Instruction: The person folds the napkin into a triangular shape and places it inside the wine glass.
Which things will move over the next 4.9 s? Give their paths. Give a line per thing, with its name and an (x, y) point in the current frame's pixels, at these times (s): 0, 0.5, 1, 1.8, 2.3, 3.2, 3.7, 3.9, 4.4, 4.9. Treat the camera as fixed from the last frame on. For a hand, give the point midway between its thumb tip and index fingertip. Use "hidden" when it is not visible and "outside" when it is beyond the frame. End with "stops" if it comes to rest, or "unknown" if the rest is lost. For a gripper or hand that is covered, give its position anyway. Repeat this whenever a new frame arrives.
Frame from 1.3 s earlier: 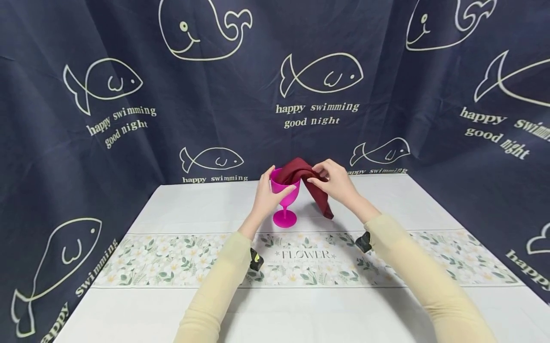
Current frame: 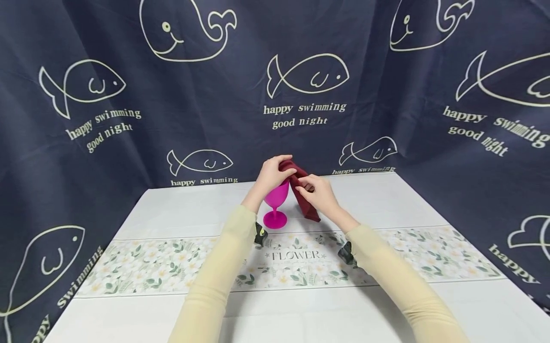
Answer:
dark red cloth napkin: (299, 180) (298, 177) (298, 177) (298, 175) (298, 174) (297, 171) (295, 170) (295, 170) (280, 151) (259, 164)
left hand: (299, 162) (296, 160) (297, 162) (290, 164) (294, 162) (288, 154) (282, 155) (284, 155) (271, 146) (256, 152)

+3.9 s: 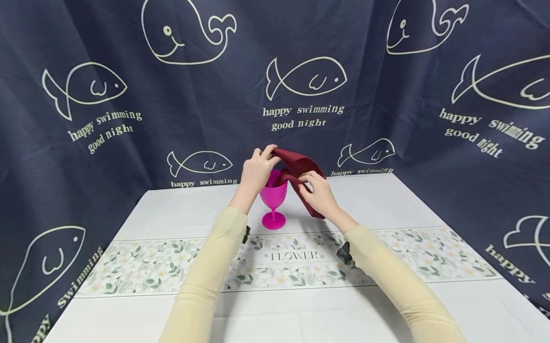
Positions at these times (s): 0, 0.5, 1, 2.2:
dark red cloth napkin: (294, 171) (279, 152) (258, 165) (266, 180)
left hand: (283, 156) (270, 147) (255, 153) (244, 170)

